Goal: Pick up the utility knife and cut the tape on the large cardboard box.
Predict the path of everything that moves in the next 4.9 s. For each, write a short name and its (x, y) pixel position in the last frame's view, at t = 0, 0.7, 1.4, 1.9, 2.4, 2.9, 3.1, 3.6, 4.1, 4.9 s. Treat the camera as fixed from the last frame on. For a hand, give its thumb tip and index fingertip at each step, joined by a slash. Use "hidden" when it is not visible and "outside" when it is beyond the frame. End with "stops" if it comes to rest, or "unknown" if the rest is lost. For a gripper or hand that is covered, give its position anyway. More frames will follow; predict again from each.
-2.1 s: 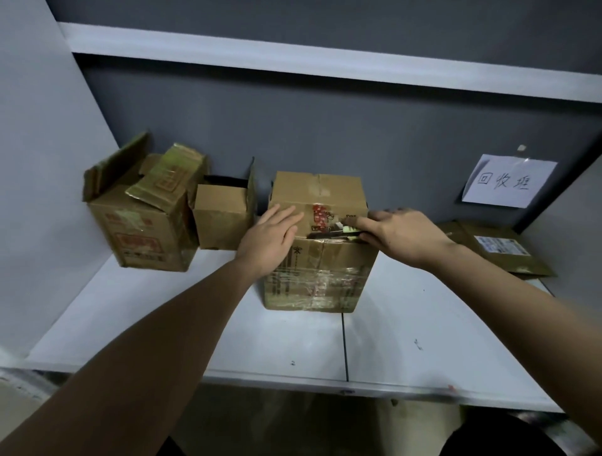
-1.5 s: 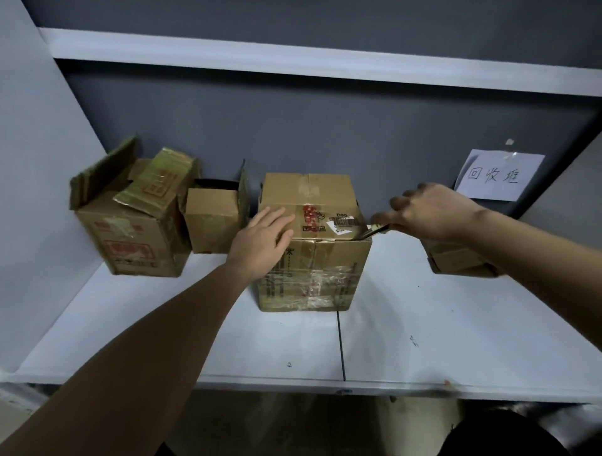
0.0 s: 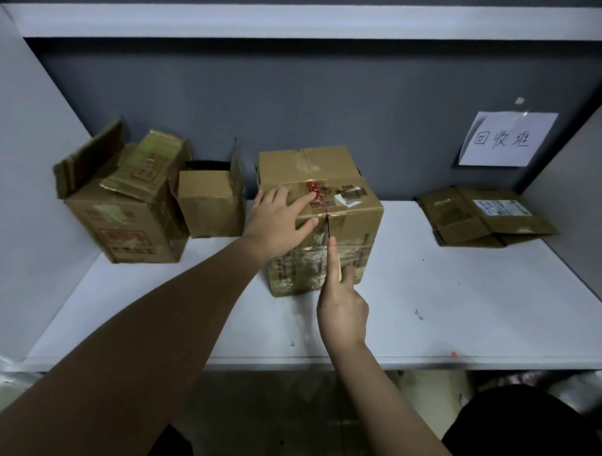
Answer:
yellow-green and black utility knife: (335, 259) (331, 258) (327, 270) (329, 272) (330, 287) (332, 302) (332, 305) (332, 310) (332, 313) (332, 315)
right hand: (332, 297)/(338, 243) (324, 289)/(333, 243) (326, 306)/(331, 260) (327, 309)/(330, 262) (334, 314)/(336, 272) (338, 322)/(333, 280) (338, 325)/(333, 281) (337, 331)/(329, 286) (334, 333)/(327, 289) (332, 334)/(327, 292)

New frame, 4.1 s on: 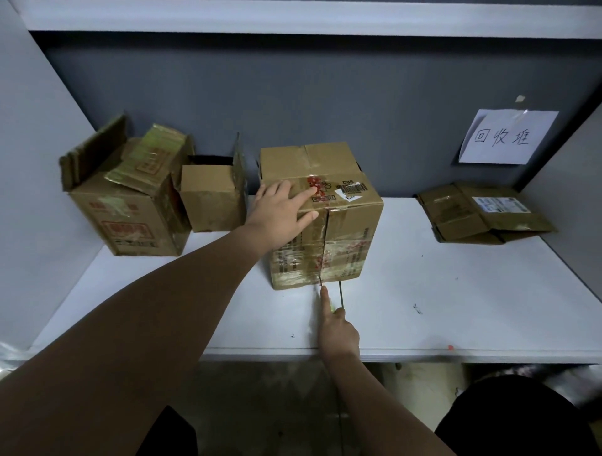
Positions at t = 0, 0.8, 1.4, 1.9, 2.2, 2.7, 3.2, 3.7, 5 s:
large taped cardboard box: (320, 215) (319, 216) (319, 216) (321, 214) (325, 201) (316, 262) (318, 268) stops
yellow-green and black utility knife: (332, 306) (331, 307) (344, 318) (384, 248) (413, 211) (400, 209) (410, 207) (331, 314) (377, 306)
left hand: (315, 208)/(313, 183) (315, 207)/(313, 181) (318, 210)/(316, 181) (298, 254)/(274, 229) (285, 201)/(270, 175) (287, 228)/(276, 211) (285, 253)/(267, 211) (279, 288)/(281, 235) (277, 288)/(280, 238)
right hand: (333, 326)/(327, 282) (331, 326)/(327, 286) (342, 326)/(357, 291) (374, 240)/(378, 240) (396, 198)/(406, 198) (386, 207)/(388, 205) (398, 222)/(403, 209) (339, 328)/(330, 290) (390, 314)/(379, 277)

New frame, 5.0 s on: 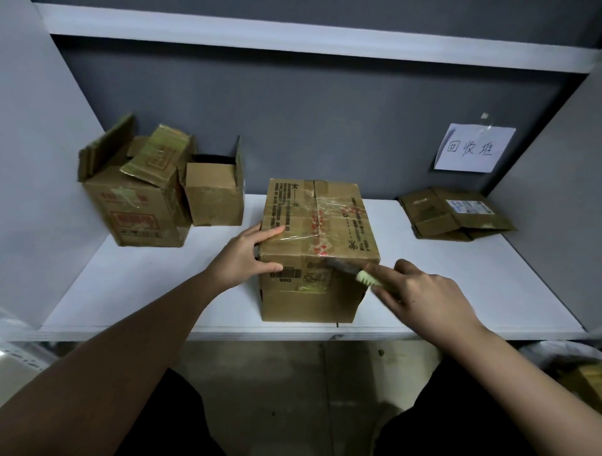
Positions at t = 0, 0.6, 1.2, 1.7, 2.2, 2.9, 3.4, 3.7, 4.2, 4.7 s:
yellow-green and black utility knife: (364, 276) (350, 275) (336, 274) (332, 273) (342, 274) (356, 280) (357, 258) (361, 283) (360, 274) (358, 273)
left hand: (280, 266)/(282, 224) (296, 254)/(298, 218) (285, 250)/(283, 235) (283, 248)/(282, 233) (285, 248)/(285, 231) (289, 249)/(290, 232) (282, 247)/(284, 230) (288, 245)/(285, 231) (286, 243)/(284, 230) (283, 246)/(286, 230)
right hand: (375, 281)/(366, 254) (356, 282)/(346, 254) (341, 281)/(332, 253) (338, 279)/(330, 252) (352, 299)/(348, 271) (364, 302)/(357, 272) (354, 273)/(365, 254) (361, 290)/(366, 271) (362, 283)/(367, 264) (361, 284)/(369, 272)

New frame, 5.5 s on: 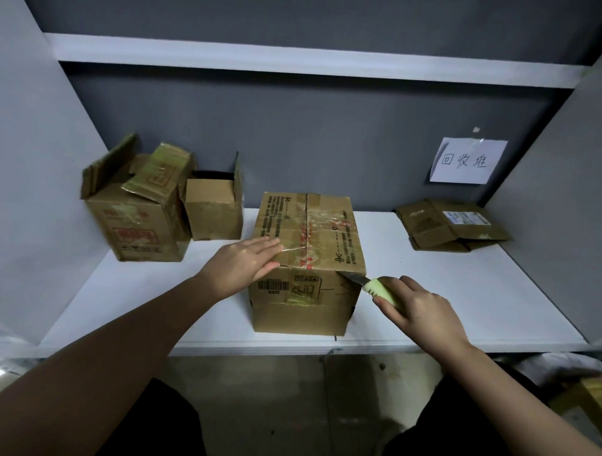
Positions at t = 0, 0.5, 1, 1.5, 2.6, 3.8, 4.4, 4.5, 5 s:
yellow-green and black utility knife: (374, 288) (356, 303) (348, 288) (347, 288) (346, 288) (363, 290) (351, 304) (361, 305) (329, 279)
left hand: (280, 258)/(279, 247) (278, 263)/(282, 247) (278, 262)/(280, 247) (279, 259)/(279, 248) (277, 264)/(279, 248) (285, 258)/(285, 247) (281, 261)/(281, 246) (283, 259)/(283, 247) (326, 281)/(334, 276)
right hand: (375, 295)/(379, 279) (360, 315)/(359, 300) (349, 298)/(356, 286) (349, 297)/(352, 279) (345, 295)/(348, 275) (361, 294)/(366, 265) (349, 311)/(357, 290) (358, 312)/(366, 292) (331, 288)/(320, 270)

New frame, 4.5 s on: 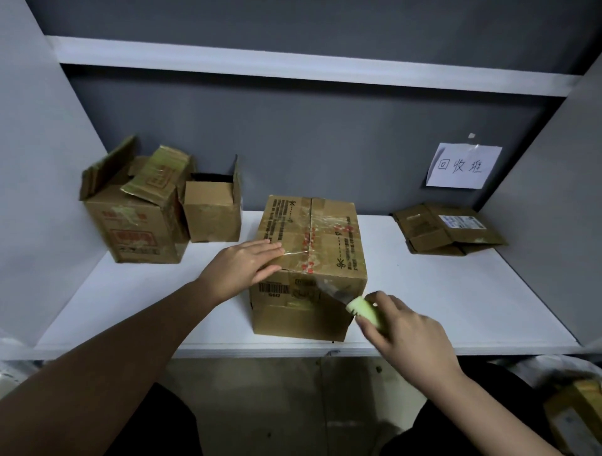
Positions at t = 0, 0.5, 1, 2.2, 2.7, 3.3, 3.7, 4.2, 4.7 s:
yellow-green and black utility knife: (358, 307) (334, 286) (316, 322) (293, 305) (274, 302) (246, 241) (119, 276) (134, 282) (182, 285)
left hand: (282, 261)/(281, 249) (325, 283)/(332, 277) (286, 318)/(295, 285) (263, 326)/(274, 293) (259, 320)/(268, 289) (259, 240)/(253, 230) (195, 279)/(179, 270) (188, 311)/(174, 308) (215, 278)/(192, 262)
right hand: (356, 314)/(364, 294) (330, 290)/(318, 272) (344, 274)/(345, 247) (349, 277)/(348, 257) (351, 277)/(350, 253) (321, 240)/(311, 237) (249, 242)/(245, 241) (204, 301)/(207, 294) (255, 244)/(255, 236)

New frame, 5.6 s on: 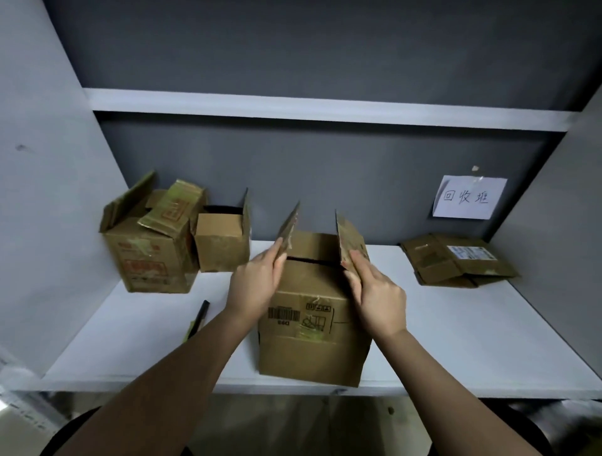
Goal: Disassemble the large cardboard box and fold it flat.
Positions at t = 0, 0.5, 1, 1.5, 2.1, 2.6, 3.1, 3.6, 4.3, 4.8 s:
large taped cardboard box: (314, 303) (323, 297) (326, 285) (327, 276) (318, 256) (328, 246) (309, 278) (317, 301) (336, 316) (332, 320)
left hand: (289, 255)/(285, 241) (253, 244)/(264, 267) (255, 235)/(269, 261) (263, 215)/(275, 246) (243, 212)/(250, 227) (249, 208)/(255, 224) (264, 232)/(271, 219) (288, 298)/(322, 264) (342, 345)/(323, 312) (309, 350)/(303, 324)
right hand: (344, 263)/(346, 261) (415, 264)/(411, 256) (440, 278)/(437, 269) (318, 243)/(330, 243) (325, 265)/(337, 269) (324, 238)/(348, 173) (367, 233)/(361, 237) (386, 287)/(381, 291) (350, 310)/(353, 291) (328, 342)/(333, 318)

